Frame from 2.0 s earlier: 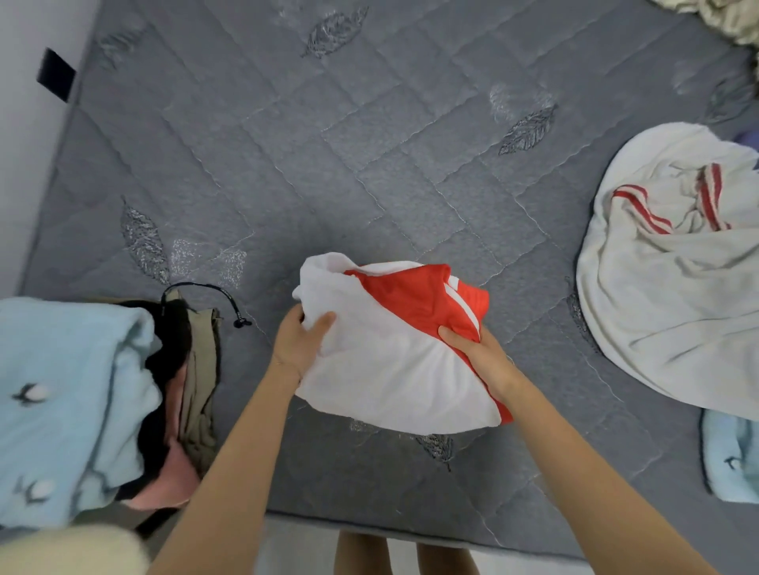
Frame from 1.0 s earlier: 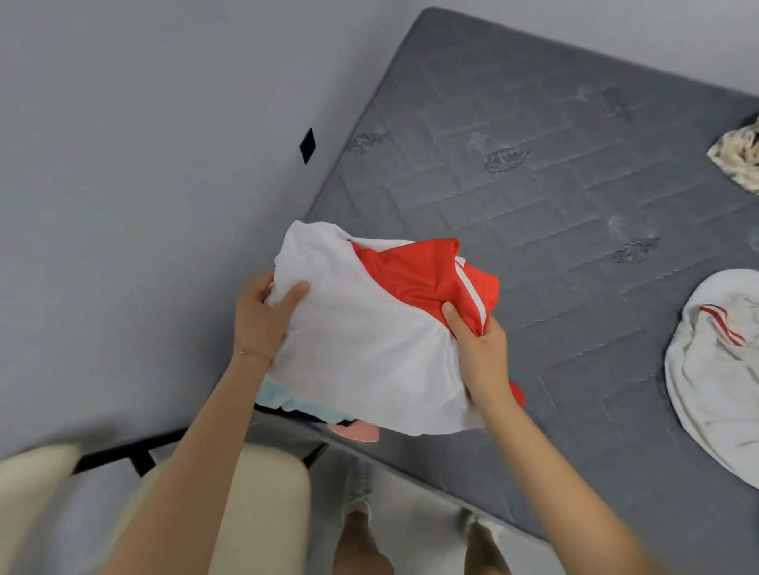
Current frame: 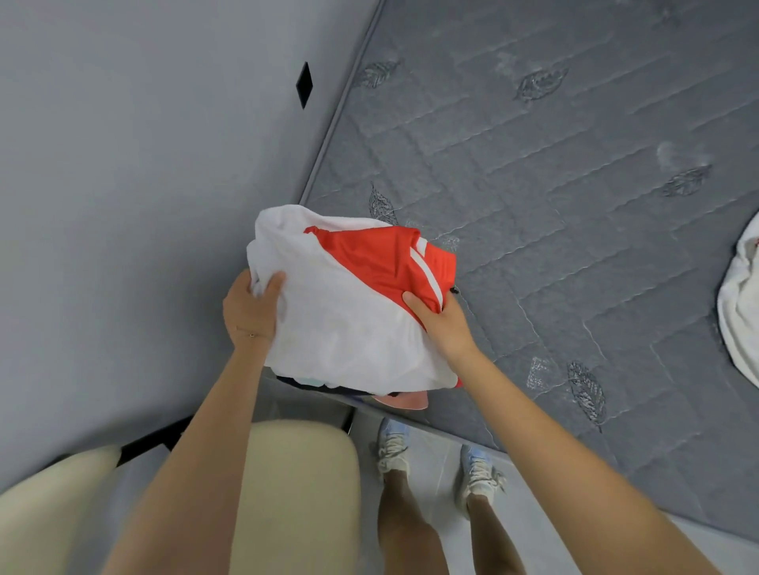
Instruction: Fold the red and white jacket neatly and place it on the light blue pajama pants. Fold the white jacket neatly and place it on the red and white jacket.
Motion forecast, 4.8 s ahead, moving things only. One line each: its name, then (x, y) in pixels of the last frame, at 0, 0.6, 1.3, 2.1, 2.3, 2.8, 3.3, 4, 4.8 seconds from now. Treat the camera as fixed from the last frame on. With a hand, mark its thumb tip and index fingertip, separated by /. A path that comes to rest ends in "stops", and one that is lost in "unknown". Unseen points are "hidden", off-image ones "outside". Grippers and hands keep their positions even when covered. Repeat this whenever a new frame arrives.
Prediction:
white zip jacket with red stripes: (742, 302) (742, 302) (742, 302) (742, 302) (742, 302) (742, 302) (757, 340) outside (744, 350)
left hand: (281, 272)/(270, 290) (379, 293)/(356, 250) outside outside outside outside outside outside outside
right hand: (404, 295)/(417, 278) (471, 328)/(516, 285) outside outside outside outside outside outside outside

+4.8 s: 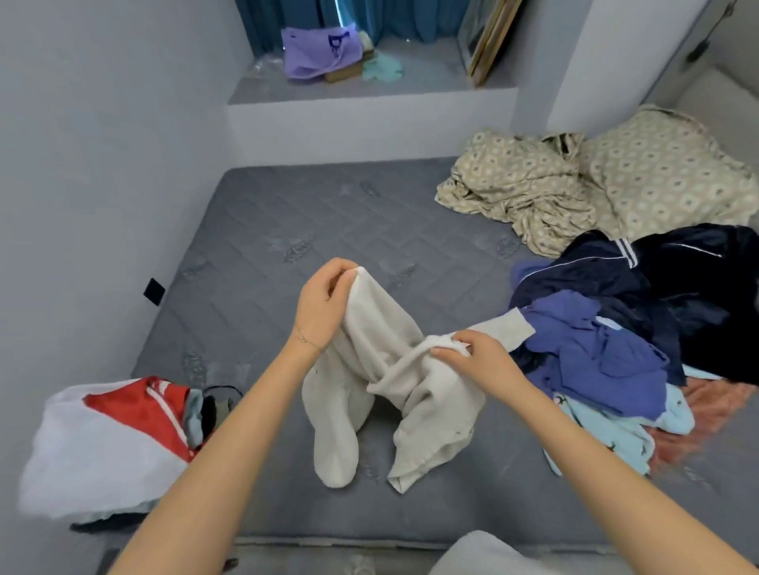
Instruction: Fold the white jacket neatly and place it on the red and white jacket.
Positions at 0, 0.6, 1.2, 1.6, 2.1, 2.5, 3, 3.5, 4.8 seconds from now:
white zip jacket with red stripes: (397, 379) (330, 406) (345, 438) (311, 445) (238, 423) (242, 433) (259, 448) (256, 419) (257, 410)
left hand: (349, 271)/(362, 279) (350, 310)/(358, 319) (336, 378)/(332, 403) (310, 397)/(318, 397) (224, 390)/(237, 391) (200, 414)/(213, 418) (275, 418)/(272, 425) (219, 397)/(240, 398) (225, 371)/(239, 330)
right hand: (430, 347)/(465, 357) (339, 358)/(344, 322) (327, 406)/(350, 409) (280, 422)/(290, 425) (276, 405)/(305, 344) (265, 406)/(258, 412) (254, 430)/(252, 442) (287, 404)/(311, 356) (302, 354)/(324, 370)

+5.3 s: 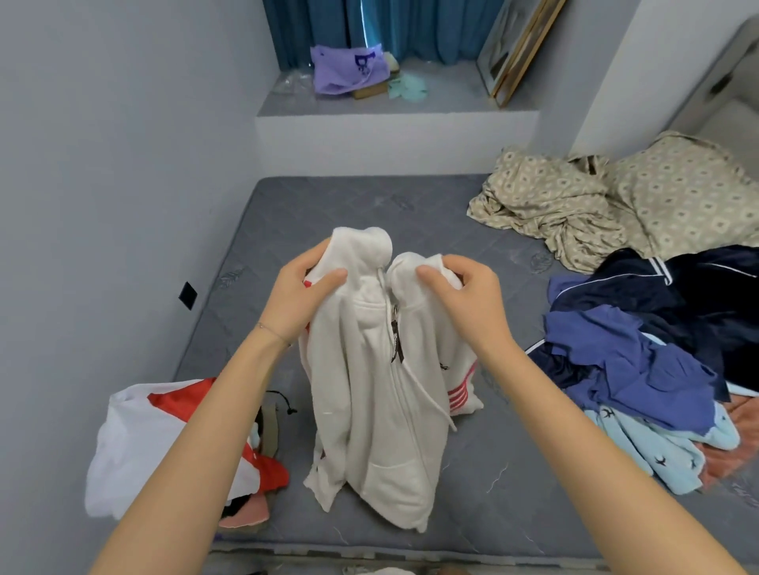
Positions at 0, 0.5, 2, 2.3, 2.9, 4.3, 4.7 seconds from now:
white zip jacket with red stripes: (382, 373) (473, 328) (419, 372) (415, 381) (420, 378) (394, 364) (386, 352)
left hand: (344, 269)/(345, 234) (344, 151)/(356, 138) (367, 343)/(360, 329) (359, 374)/(353, 356) (352, 435)/(353, 434) (303, 395)/(306, 401) (281, 355)/(283, 354)
right hand: (422, 270)/(457, 291) (550, 153)/(545, 188) (433, 331)/(444, 315) (409, 363)/(418, 344) (368, 408)/(377, 383) (346, 363)/(346, 349) (331, 340)/(325, 330)

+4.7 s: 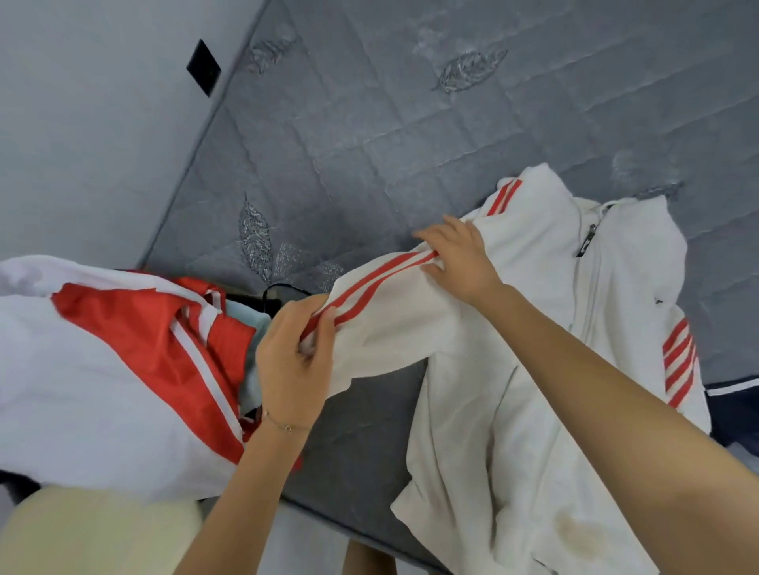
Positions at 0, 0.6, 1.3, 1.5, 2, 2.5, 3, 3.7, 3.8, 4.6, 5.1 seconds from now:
white zip jacket with red stripes: (557, 379) (540, 341) (550, 333) (551, 328) (549, 332) (548, 338) (548, 362) (580, 374) (574, 375) (594, 373) (575, 376)
left hand: (322, 309)/(327, 302) (276, 234)/(283, 227) (333, 213)/(337, 209) (327, 196)/(324, 195) (292, 247)/(301, 226) (364, 232)/(367, 210) (420, 262)/(429, 258) (493, 271)/(505, 248) (502, 270)/(513, 250) (519, 249)/(520, 217) (470, 284)/(454, 254)
right hand: (423, 259)/(416, 234) (451, 235)/(449, 230) (512, 196)/(522, 191) (509, 197)/(526, 188) (442, 255)/(452, 214) (404, 290)/(421, 241) (403, 323)/(439, 273) (597, 307)/(580, 310) (602, 319)/(592, 321) (727, 304)/(731, 302) (675, 310)/(677, 330)

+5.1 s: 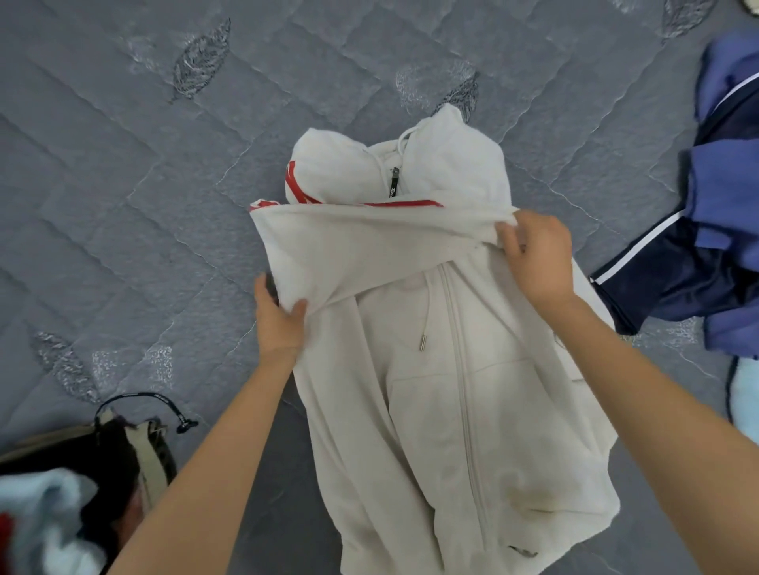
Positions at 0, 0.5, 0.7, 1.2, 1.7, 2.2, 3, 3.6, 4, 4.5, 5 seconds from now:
white zip jacket with red stripes: (439, 350) (436, 340) (437, 334) (432, 345) (427, 352) (430, 343) (435, 350) (429, 347) (427, 343) (423, 350) (423, 350)
left hand: (302, 298)/(272, 275) (312, 284)/(290, 245) (326, 280)/(302, 238) (322, 354)/(280, 324) (249, 382)/(257, 381) (328, 467)/(320, 487) (372, 567)/(333, 537) (317, 543)/(330, 555) (283, 561)/(293, 562) (290, 493)/(264, 461) (393, 410)/(375, 368)
right hand: (506, 225)/(517, 245) (494, 198)/(520, 168) (527, 179)/(521, 183) (430, 314)/(442, 268) (370, 490)/(373, 448) (380, 492)/(380, 496) (437, 516)/(462, 457) (457, 515)/(471, 471) (451, 511)/(464, 463) (442, 495)/(460, 442) (493, 421)/(533, 372)

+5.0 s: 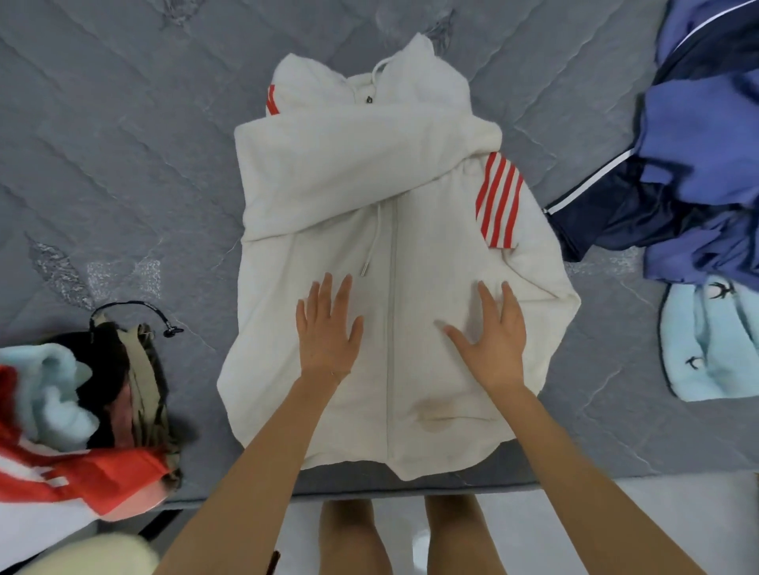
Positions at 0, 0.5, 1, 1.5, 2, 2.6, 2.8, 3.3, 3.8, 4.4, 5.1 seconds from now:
white zip jacket with red stripes: (389, 267) (392, 263) (384, 258) (399, 271) (430, 254) (474, 238) (495, 236) (508, 239) (531, 233) (448, 251) (385, 259)
left hand: (356, 313)/(342, 275) (458, 226)/(460, 191) (511, 230)/(519, 212) (510, 202)/(511, 207) (576, 169)/(590, 169) (691, 195)/(687, 205) (713, 182)/(689, 192) (719, 125)/(713, 138) outside (594, 165)/(595, 152) (262, 127)/(268, 122)
right hand: (444, 323)/(482, 284) (542, 251)/(548, 260) (477, 283)/(466, 276) (489, 255)/(490, 253) (638, 200)/(647, 223) (685, 224)/(695, 208) (715, 214)/(716, 236) (739, 243)/(750, 266) outside (668, 174)/(691, 138) (457, 92)/(454, 91)

